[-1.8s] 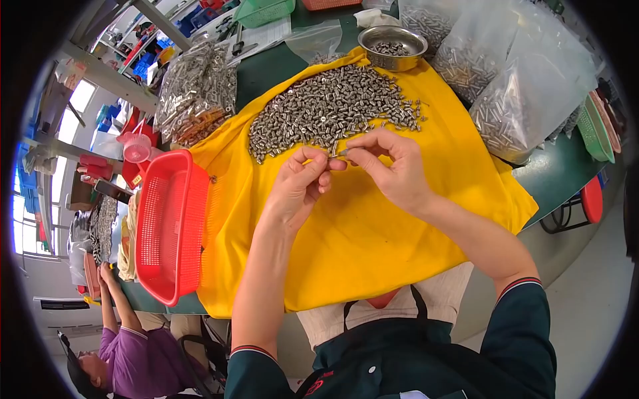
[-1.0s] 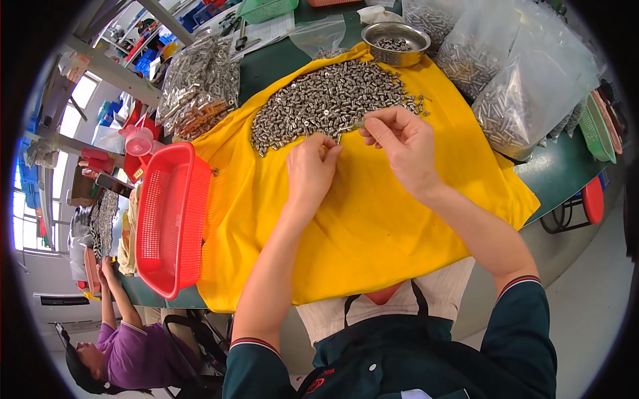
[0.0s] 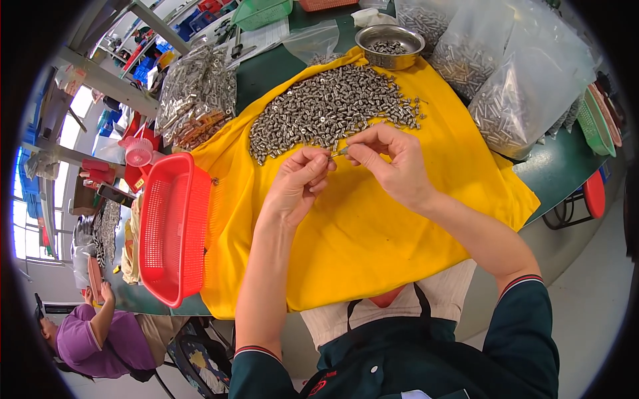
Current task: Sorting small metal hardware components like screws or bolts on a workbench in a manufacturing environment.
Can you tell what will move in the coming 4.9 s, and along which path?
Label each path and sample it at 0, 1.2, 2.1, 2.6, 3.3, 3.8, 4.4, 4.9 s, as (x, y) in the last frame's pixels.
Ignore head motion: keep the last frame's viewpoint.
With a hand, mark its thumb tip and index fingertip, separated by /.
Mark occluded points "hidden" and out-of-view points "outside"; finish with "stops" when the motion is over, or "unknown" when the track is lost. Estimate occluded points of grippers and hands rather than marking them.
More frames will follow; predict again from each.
thin metal gauge pin with green handle: (342, 152) (342, 152) (342, 149) (340, 151) (342, 146) (343, 147) (360, 122) (348, 132)
left hand: (317, 156)/(322, 154) (317, 155)/(322, 154) (314, 149)/(324, 152) (313, 148)/(320, 154) (311, 148)/(322, 143) (317, 154)/(325, 147) (299, 146)/(306, 144) (325, 154)/(322, 146)
right hand: (349, 151)/(349, 149) (350, 153)/(347, 149) (351, 149)/(351, 146) (348, 153)/(347, 147) (352, 146)/(352, 143) (350, 149)/(349, 144) (367, 124)/(364, 125) (358, 131)/(356, 133)

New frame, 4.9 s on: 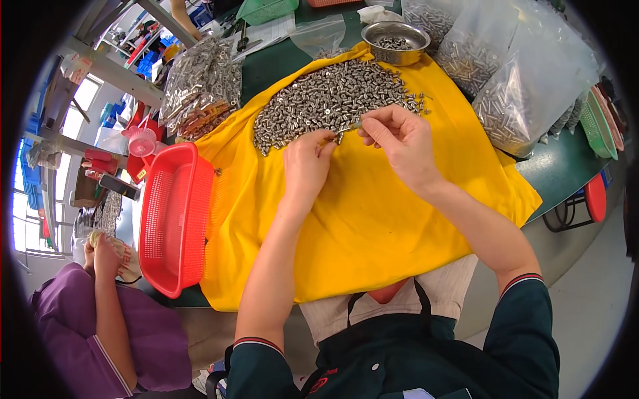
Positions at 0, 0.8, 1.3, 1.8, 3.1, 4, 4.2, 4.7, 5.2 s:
thin metal gauge pin with green handle: (354, 126) (353, 135) (352, 141) (352, 137) (348, 142) (364, 125) (358, 126) (355, 128) (360, 125)
left hand: (330, 148)/(327, 139) (326, 148)/(328, 147) (327, 149)/(331, 143) (321, 142)/(326, 139) (323, 147)/(324, 147) (308, 141)/(304, 139) (325, 146)/(321, 144) (333, 147)/(329, 143) (328, 144)/(327, 145)
right hand: (364, 124)/(362, 126) (361, 133)/(360, 133) (358, 138)/(357, 138) (362, 132)/(360, 134) (356, 142)/(354, 141) (372, 124)/(368, 124) stops

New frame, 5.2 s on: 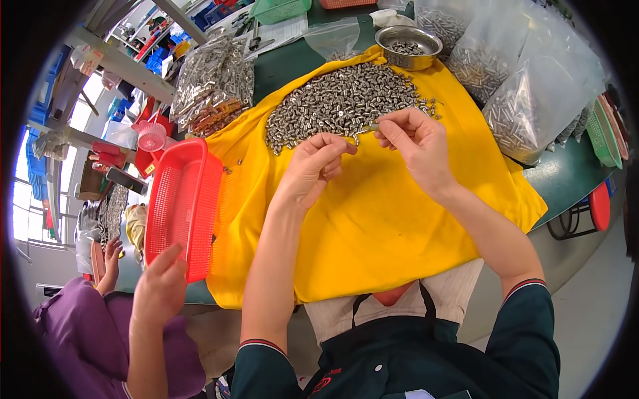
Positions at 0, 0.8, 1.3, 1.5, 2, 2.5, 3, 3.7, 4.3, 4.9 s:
thin metal gauge pin with green handle: (372, 127) (374, 116) (379, 126) (372, 129) (369, 130) (368, 115) (372, 130) (363, 138) (359, 141) (373, 122)
small silver threaded part: hidden hidden (365, 138) (363, 133) (361, 133) (353, 123) (362, 133) (347, 143) (346, 143) (339, 143)
left hand: (340, 144)/(339, 146) (367, 157)/(364, 151) (355, 142)/(358, 139) (356, 140)/(359, 139) (354, 136)/(358, 134) (346, 129)/(349, 125) (355, 138)/(359, 134) (336, 140)/(343, 148) (333, 142)/(339, 147) (330, 142)/(334, 146)
right hand: (381, 125)/(378, 127) (381, 116)/(378, 116) (391, 116)/(388, 116) (380, 126)/(377, 127) (376, 127)/(374, 128) (380, 113)/(376, 112) (386, 125)/(379, 123) (370, 139)/(370, 136) (368, 142)/(365, 136) (381, 124)/(378, 124)

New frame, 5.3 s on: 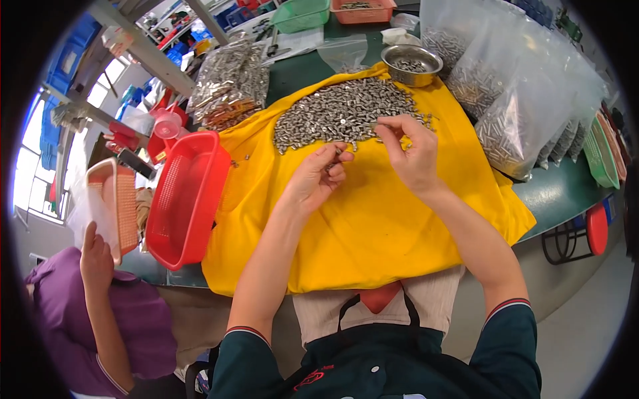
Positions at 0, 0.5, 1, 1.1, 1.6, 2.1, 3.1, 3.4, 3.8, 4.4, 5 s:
thin metal gauge pin with green handle: (372, 125) (384, 112) (393, 116) (386, 122) (348, 153) (357, 146) (420, 90) (411, 91) (418, 94) (426, 87) (429, 88)
left hand: (330, 146)/(339, 147) (334, 145)/(343, 149) (341, 146)/(350, 151) (338, 146)/(346, 150) (320, 143)/(325, 147) (314, 190)/(314, 188) (167, 310)/(170, 291) (173, 195)/(176, 197) (192, 153)/(186, 149) (383, 94)/(349, 81) (349, 78)/(340, 93)
right hand: (378, 128)/(381, 125) (388, 117)/(391, 114) (395, 120)/(397, 115) (383, 136)/(384, 133) (355, 163)/(356, 158) (365, 149)/(368, 148) (424, 90)/(426, 89) (420, 95)/(422, 94) (417, 97)/(420, 98) (431, 90)/(432, 93) (434, 92)/(435, 94)

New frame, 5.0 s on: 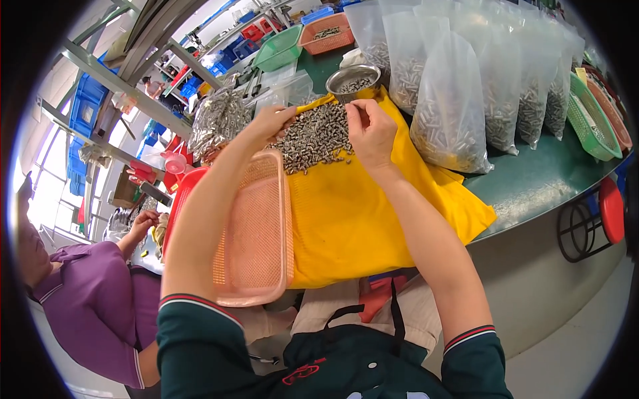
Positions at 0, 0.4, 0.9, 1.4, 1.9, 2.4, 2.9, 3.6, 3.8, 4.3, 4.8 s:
thin metal gauge pin with green handle: (343, 105) (342, 102) (352, 100) (351, 100) (351, 97) (352, 99) (351, 97) (349, 96) (350, 99) (359, 100) (359, 96)
handful of small metal parts: (284, 128) (257, 207) (257, 212) (257, 212) (257, 212) hidden hidden hidden hidden hidden hidden
handful of small metal parts: hidden hidden hidden (323, 112) (242, 193) hidden hidden hidden hidden hidden hidden
handful of small metal parts: hidden hidden hidden hidden hidden hidden (311, 139) (234, 178) hidden hidden hidden
handful of small metal parts: hidden hidden hidden hidden hidden hidden hidden hidden hidden (339, 111) (331, 128)
left hand: (293, 111)/(290, 125) (260, 180)/(259, 177) (352, 121)/(321, 110) (328, 114)/(320, 118) (258, 179)/(255, 185) (322, 120)/(287, 124) (328, 130)/(315, 132) (247, 156)/(247, 168) (250, 186)/(248, 179) (350, 115)/(326, 106) (338, 125)/(332, 123)
right hand: (348, 107)/(352, 109) (345, 105)/(350, 107) (354, 102)/(359, 104) (355, 102)/(358, 103) (354, 98)/(357, 100) (353, 100)/(357, 104) (355, 99)/(359, 102) (353, 99)/(356, 102) (350, 99)/(353, 102) (363, 97)/(365, 101) (361, 97)/(365, 101)

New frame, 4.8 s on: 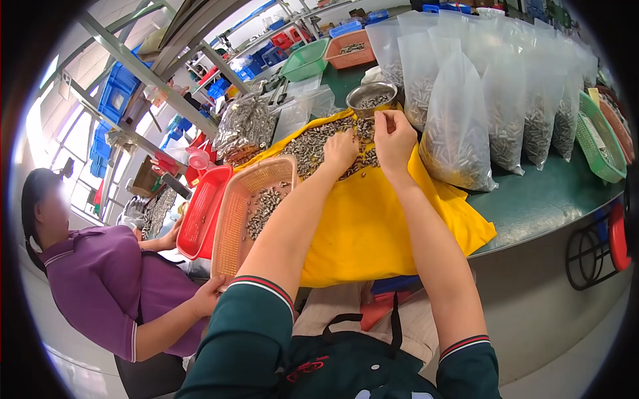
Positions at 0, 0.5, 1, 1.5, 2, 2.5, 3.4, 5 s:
thin metal gauge pin with green handle: (373, 112) (376, 109) (376, 112) (367, 117) (362, 117) (345, 133) (351, 141) (333, 152)
handful of small metal parts: (347, 140) (253, 175) hidden hidden hidden hidden hidden hidden
left hand: (354, 137)/(348, 136) (268, 164)/(261, 174) (316, 124)/(307, 129) (354, 132)/(349, 131) (318, 151)/(316, 151) (281, 168)/(280, 165) (320, 154)/(321, 155) (251, 182)/(252, 180)
right hand: (375, 113)/(378, 116) (375, 110)/(378, 113) (377, 113)/(379, 116) (370, 117)/(374, 119) (367, 118)/(370, 120) (349, 135)/(352, 135) (352, 143)/(354, 141) (336, 156)/(339, 154)

